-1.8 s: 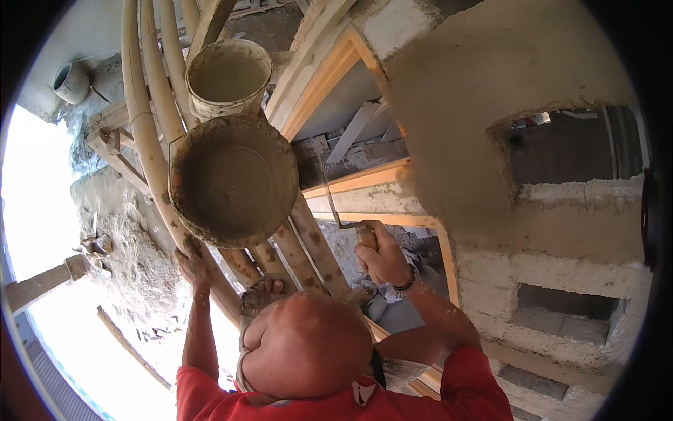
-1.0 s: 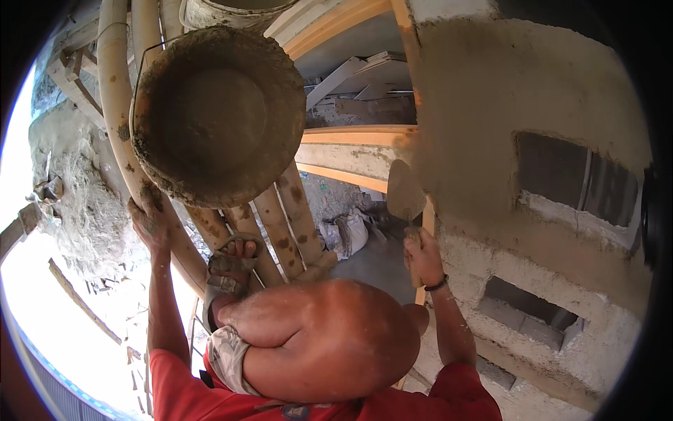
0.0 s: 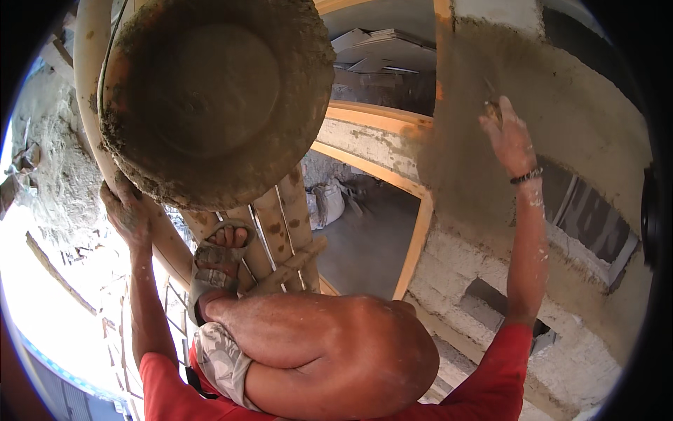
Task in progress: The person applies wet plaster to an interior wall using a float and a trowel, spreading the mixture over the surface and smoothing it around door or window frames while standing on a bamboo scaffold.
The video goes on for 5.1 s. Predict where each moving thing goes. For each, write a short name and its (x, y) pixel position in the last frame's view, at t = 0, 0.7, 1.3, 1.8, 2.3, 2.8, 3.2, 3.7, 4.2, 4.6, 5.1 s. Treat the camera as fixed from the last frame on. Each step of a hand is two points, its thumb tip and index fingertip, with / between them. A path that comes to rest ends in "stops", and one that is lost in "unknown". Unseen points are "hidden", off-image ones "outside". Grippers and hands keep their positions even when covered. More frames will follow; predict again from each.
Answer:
metal trowel with wooden handle: (488, 95) (453, 19) (445, 101) (457, 31) (438, 99) (453, 27) (452, 57) (442, 127) (434, 128) (416, 128) (385, 170)
right hand: (487, 118)/(497, 103) (471, 24)/(471, 17) (467, 102)/(471, 99) (473, 41)/(474, 31) (462, 120)/(465, 108) (472, 40)/(473, 29) (473, 76)/(475, 68) (460, 150)/(464, 141) (454, 147)/(457, 140) (439, 151)/(440, 137) (380, 201)/(390, 191)

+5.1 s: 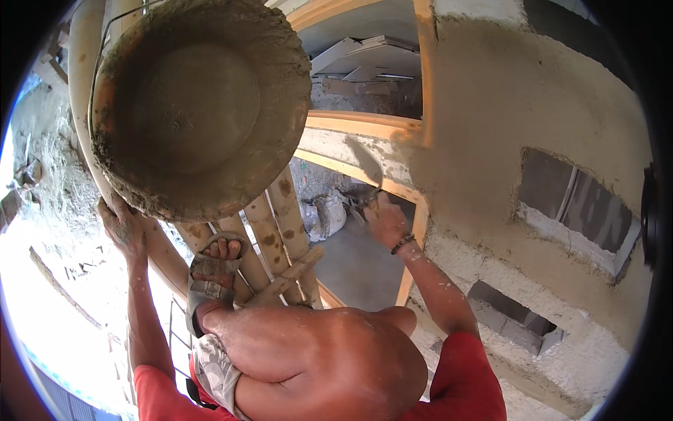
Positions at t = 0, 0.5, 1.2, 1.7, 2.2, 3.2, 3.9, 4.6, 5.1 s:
metal trowel with wooden handle: (373, 177) (442, 81) (436, 76) (435, 75) (445, 94) (438, 89) (436, 91) (437, 74) (441, 131)
right hand: (371, 209)/(380, 198) (424, 100)/(438, 96) (417, 91)/(428, 95) (414, 90)/(424, 96) (428, 113)/(439, 111) (417, 106)/(430, 109) (418, 109)/(430, 111) (411, 95)/(423, 97) (424, 150)/(432, 150)

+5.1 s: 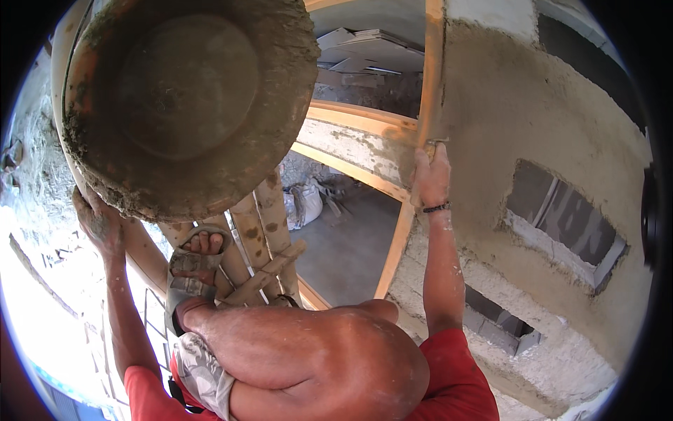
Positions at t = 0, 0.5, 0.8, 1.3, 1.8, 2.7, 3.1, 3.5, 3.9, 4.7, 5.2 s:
metal trowel with wooden handle: (439, 133) (439, 130) (440, 131) (427, 123) (433, 158) (409, 164) (430, 182) (430, 176) (429, 167) (429, 174) (427, 156)
right hand: (420, 150)/(427, 151) (417, 148)/(424, 150) (417, 148)/(425, 150) (410, 139)/(420, 141) (413, 176)/(418, 180) (395, 183)/(401, 183) (408, 198)/(413, 201) (407, 192)/(413, 197) (406, 183)/(412, 185) (406, 191)/(413, 193) (405, 170)/(412, 173)

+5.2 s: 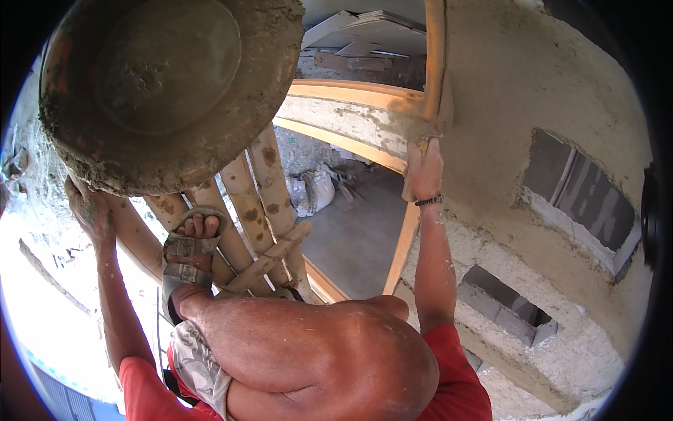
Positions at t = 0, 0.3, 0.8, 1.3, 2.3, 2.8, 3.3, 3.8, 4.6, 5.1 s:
metal trowel with wooden handle: (435, 128) (435, 130) (435, 121) (439, 106) (440, 65) (441, 53) (399, 39) (440, 189) (381, 162) (389, 153)
left hand: (80, 180)/(75, 168) (79, 178)/(77, 169) (81, 179)/(77, 169) (90, 177)/(80, 170) (101, 177)/(80, 174) (107, 183)/(76, 176) (100, 190)/(76, 179) (94, 198)/(78, 183) (86, 195)/(79, 184) (82, 190)/(76, 182)
right hand: (413, 144)/(420, 147) (413, 148)/(421, 148) (414, 138)/(422, 141) (411, 130)/(422, 130) (414, 86)/(425, 87) (416, 67)/(430, 72) (374, 77)/(386, 69) (432, 223)/(443, 205) (354, 164)/(347, 166) (364, 152)/(356, 153)

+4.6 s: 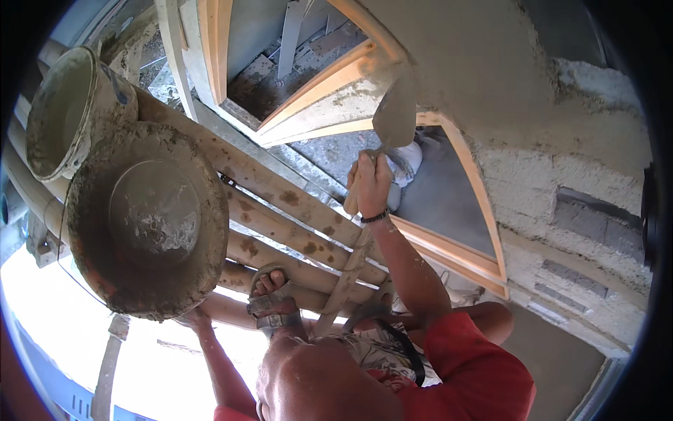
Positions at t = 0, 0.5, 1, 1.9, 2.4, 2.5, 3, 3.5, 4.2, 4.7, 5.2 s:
metal trowel with wooden handle: (389, 135) (391, 121) (387, 119) (397, 123) (392, 118) (389, 118) (354, 137) (397, 122) (367, 140) (394, 118) (369, 135)
right hand: (363, 156)/(359, 161) (365, 138)/(360, 143) (359, 133)/(357, 140) (369, 140)/(367, 146) (362, 134)/(362, 140) (360, 135)/(360, 140) (336, 153)/(344, 158) (368, 140)/(367, 146) (344, 160)/(348, 167) (366, 136)/(365, 143) (349, 155)/(355, 162)

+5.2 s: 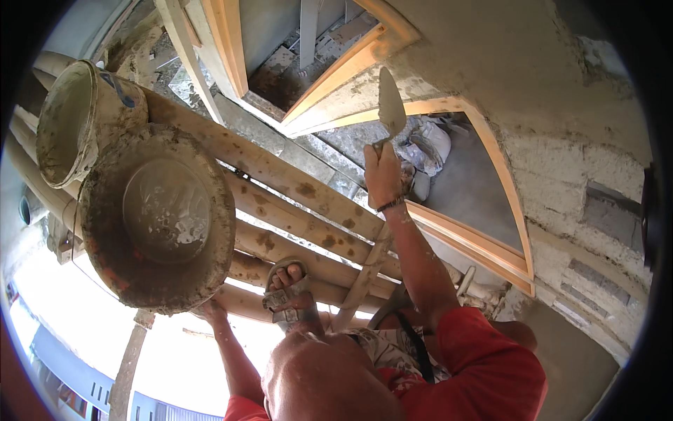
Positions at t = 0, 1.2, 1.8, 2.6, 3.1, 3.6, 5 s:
metal trowel with wooden handle: (390, 123) (423, 116) (416, 85) (437, 96) (412, 90) (401, 96) (386, 103)
left hand: (201, 283)/(194, 280) (197, 289)/(190, 282) (199, 294)/(186, 284) (199, 287)/(187, 284) (203, 291)/(184, 291) (195, 286)/(185, 282) (187, 288)/(185, 280)
right hand: (370, 144)/(377, 151) (398, 148)/(401, 150) (401, 116)/(412, 116) (414, 130)/(423, 130) (389, 125)/(402, 126) (392, 125)/(407, 125) (386, 130)/(394, 132)

